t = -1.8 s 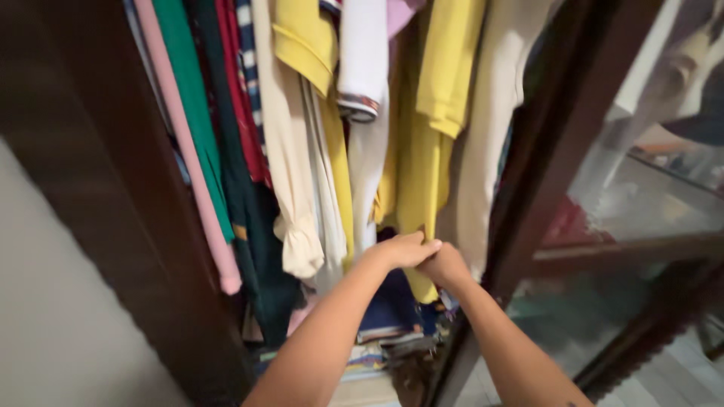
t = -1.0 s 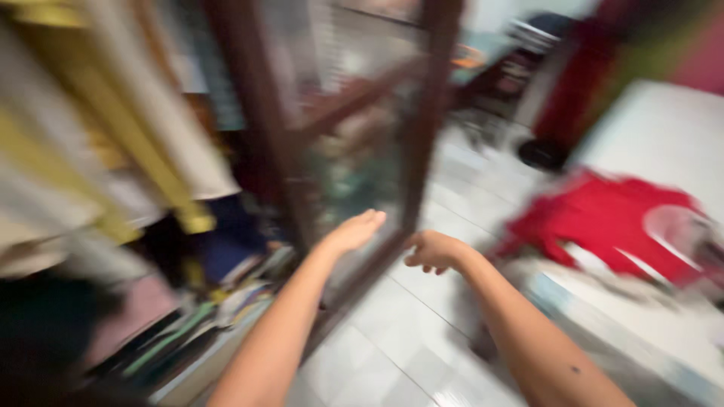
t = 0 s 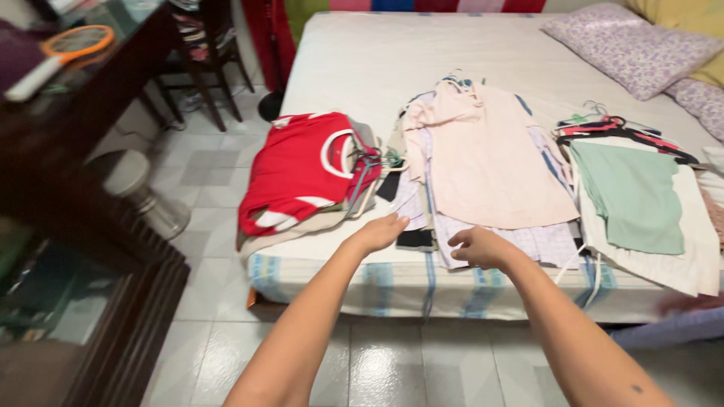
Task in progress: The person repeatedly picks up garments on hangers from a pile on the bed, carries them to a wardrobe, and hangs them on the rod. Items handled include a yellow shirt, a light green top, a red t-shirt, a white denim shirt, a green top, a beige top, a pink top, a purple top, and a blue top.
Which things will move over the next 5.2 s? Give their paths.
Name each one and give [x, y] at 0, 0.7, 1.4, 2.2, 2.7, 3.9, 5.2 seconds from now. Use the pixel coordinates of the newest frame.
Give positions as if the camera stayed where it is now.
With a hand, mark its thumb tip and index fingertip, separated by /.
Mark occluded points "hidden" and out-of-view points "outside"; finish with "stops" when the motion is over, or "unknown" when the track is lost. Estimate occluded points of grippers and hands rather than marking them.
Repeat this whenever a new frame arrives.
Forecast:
pale pink top on hanger: [489, 158] [489, 158] [489, 158] [484, 137] [495, 76] [270, 92] [302, 158]
left hand: [405, 219]/[393, 214] [443, 150]/[433, 150] [445, 131]/[429, 114] [447, 119]/[437, 107] [452, 39]/[435, 51] [274, 57]/[271, 66] [372, 148]/[368, 137]
right hand: [454, 255]/[450, 245] [495, 160]/[496, 159] [472, 110]/[469, 107] [479, 95]/[476, 96] [471, 6]/[470, 9] outside [377, 127]/[373, 126]

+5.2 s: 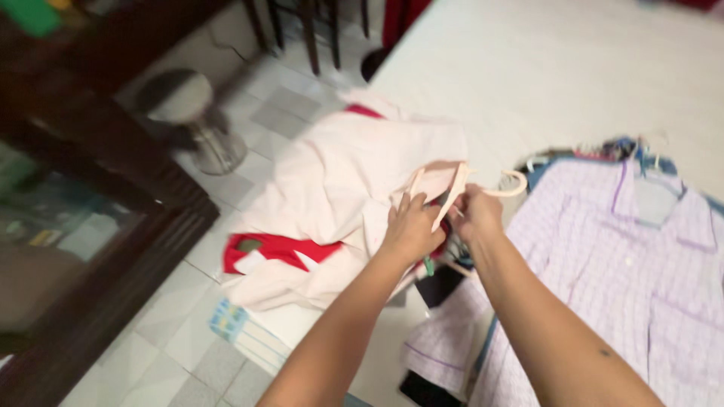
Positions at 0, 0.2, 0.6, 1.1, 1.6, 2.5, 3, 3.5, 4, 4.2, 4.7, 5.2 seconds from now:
pale pink top on hanger: [339, 192] [351, 204] [353, 202] [345, 204] stops
lilac patterned shirt on hanger: [611, 283] [611, 283] [611, 283] [611, 283] [611, 283] [625, 301] [640, 296] [693, 314] outside [700, 357] [299, 205] [31, 195]
left hand: [437, 230]/[440, 209] [445, 259]/[447, 232] [461, 231]/[461, 210] [521, 220]/[518, 214] [555, 198]/[561, 175] [595, 237]/[601, 232] [605, 217]/[607, 214] [673, 182]/[662, 164] outside [621, 33]/outside unknown
right hand: [467, 186]/[463, 184] [468, 218]/[464, 216] [531, 251]/[526, 254] [640, 266]/[639, 271] [643, 226]/[661, 208] [652, 245]/[651, 234] [671, 227]/[662, 229] outside outside outside unknown

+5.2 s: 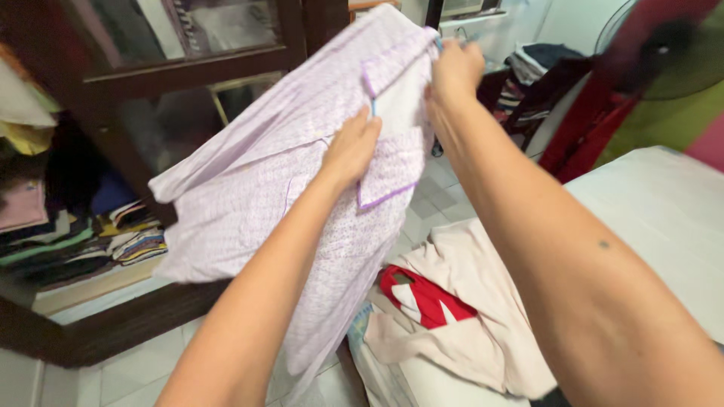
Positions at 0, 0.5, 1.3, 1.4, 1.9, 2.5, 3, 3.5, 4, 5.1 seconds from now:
lilac patterned shirt on hanger: [311, 187] [432, 202] [461, 283] [462, 279] [434, 263] stops
left hand: [380, 121]/[366, 105] [507, 218]/[496, 195] [529, 350]/[521, 343] [539, 345]/[529, 340] [646, 400]/[639, 395] outside/[703, 385] [721, 386]/outside outside outside [685, 377]/[689, 375]
right hand: [451, 42]/[447, 46] [596, 200]/[591, 198] [577, 388]/[572, 395] outside outside outside outside outside outside outside

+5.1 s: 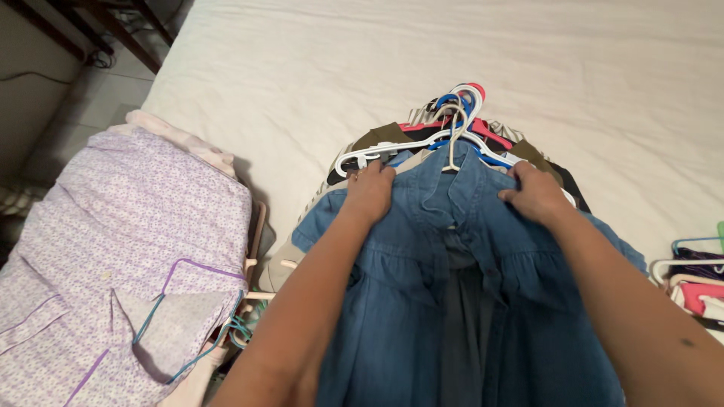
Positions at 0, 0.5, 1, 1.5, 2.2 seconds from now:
blue denim top on hanger: [458, 300] [460, 326] [462, 404] hidden outside
left hand: [385, 183]/[391, 175] [385, 209]/[390, 200] [357, 268]/[352, 258] unknown
right hand: [501, 194]/[512, 176] [513, 241]/[502, 222] [551, 287]/[523, 258] unknown

